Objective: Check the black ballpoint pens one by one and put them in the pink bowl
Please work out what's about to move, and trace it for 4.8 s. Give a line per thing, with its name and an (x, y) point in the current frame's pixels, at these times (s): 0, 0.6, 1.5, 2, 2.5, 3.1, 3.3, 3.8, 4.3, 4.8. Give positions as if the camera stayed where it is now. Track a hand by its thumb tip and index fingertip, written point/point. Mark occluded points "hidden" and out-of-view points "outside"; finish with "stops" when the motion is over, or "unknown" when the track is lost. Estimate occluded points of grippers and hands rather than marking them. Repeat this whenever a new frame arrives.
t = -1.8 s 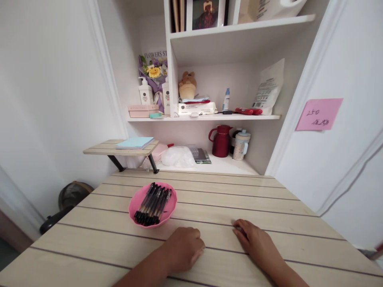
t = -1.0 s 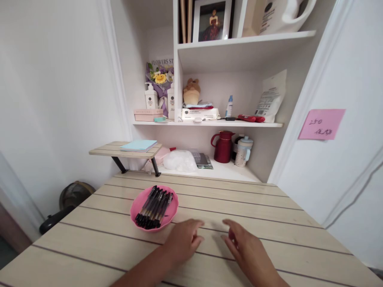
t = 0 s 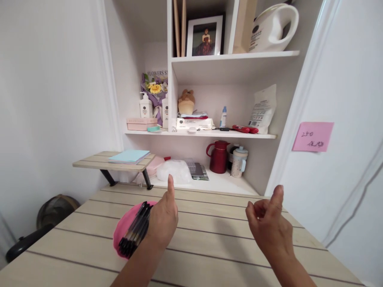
pink bowl of black pens: (134, 230) (134, 230) (140, 233) (144, 230) (149, 231) (165, 226) (167, 224) (165, 222) (161, 221) (161, 221)
left hand: (171, 204)/(167, 179) (179, 206)/(175, 188) (123, 214)/(121, 204) (121, 222)/(128, 220) (138, 211)/(144, 208) (156, 206)/(162, 201) (155, 207)/(160, 202) (146, 213)/(148, 212) (141, 218)/(142, 209) (159, 251)/(165, 246)
right hand: (250, 206)/(280, 189) (241, 209)/(248, 199) outside outside outside outside outside outside outside outside

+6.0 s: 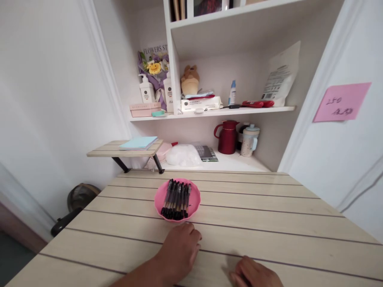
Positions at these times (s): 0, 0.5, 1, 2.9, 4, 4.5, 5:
black ballpoint pen: hidden hidden hidden hidden hidden (188, 187) (241, 220)
clear and black pen cap: hidden hidden hidden hidden hidden (192, 171) (246, 198)
left hand: (198, 248)/(201, 245) (188, 209)/(182, 186) (199, 209)/(198, 198) (190, 168)/(188, 185) (171, 198)/(170, 196) (192, 186)/(192, 189) (251, 215)/(250, 207)

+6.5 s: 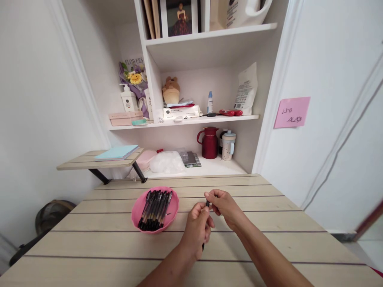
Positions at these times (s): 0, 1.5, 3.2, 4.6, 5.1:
black ballpoint pen: (205, 223) (206, 223) (259, 195) stops
left hand: (209, 206)/(210, 212) (210, 208)/(211, 211) (216, 218)/(220, 224) stops
right hand: (205, 192)/(210, 201) (214, 189)/(213, 189) (256, 193)/(254, 193) (257, 187)/(257, 188) (259, 187)/(260, 190)

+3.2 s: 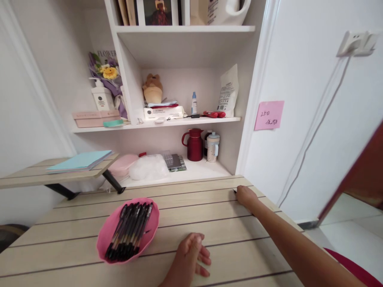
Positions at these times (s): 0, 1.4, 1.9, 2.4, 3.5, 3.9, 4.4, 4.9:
right hand: (239, 197)/(238, 197) (240, 190)/(240, 191) (243, 190)/(243, 193) (251, 190)/(252, 192) (253, 199)/(252, 202) (252, 204)/(254, 206) (256, 206)/(254, 204) (252, 204)/(253, 204)

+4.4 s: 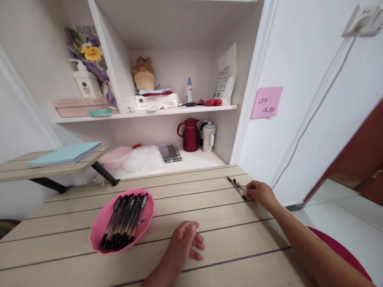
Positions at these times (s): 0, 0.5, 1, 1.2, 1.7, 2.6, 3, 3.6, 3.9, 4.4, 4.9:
black ballpoint pen: hidden hidden hidden hidden hidden hidden (151, 211) (198, 238) (199, 240) (198, 239) (200, 236)
clear and black pen cap: hidden hidden hidden hidden hidden hidden (157, 199) (204, 218) (207, 213) (220, 199) (225, 185)
left hand: (196, 225)/(200, 228) (196, 224)/(199, 228) (197, 224)/(200, 228) (196, 224)/(200, 228) (199, 226)/(201, 227) (130, 222)/(129, 217) (151, 220)/(152, 219) (201, 236)/(204, 229) (204, 239)/(202, 223) (201, 239)/(203, 228) (202, 238)/(205, 229)
right hand: (249, 193)/(247, 191) (245, 191)/(245, 191) (247, 190)/(246, 190) (248, 188)/(245, 189) (248, 189)/(245, 190) (196, 270)/(203, 282) (180, 233)/(180, 238) (200, 210)/(196, 225) (203, 207)/(199, 218) (214, 199)/(213, 202) (227, 190)/(228, 191)

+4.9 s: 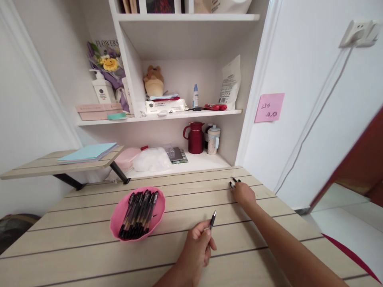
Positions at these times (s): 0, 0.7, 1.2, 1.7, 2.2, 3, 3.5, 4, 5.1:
right hand: (233, 190)/(233, 190) (235, 188)/(234, 188) (211, 206)/(207, 217) (211, 206)/(207, 213) (210, 209)/(208, 214) (211, 210)/(209, 213) (214, 207)/(212, 208) (216, 204)/(211, 203) (239, 195)/(240, 196)

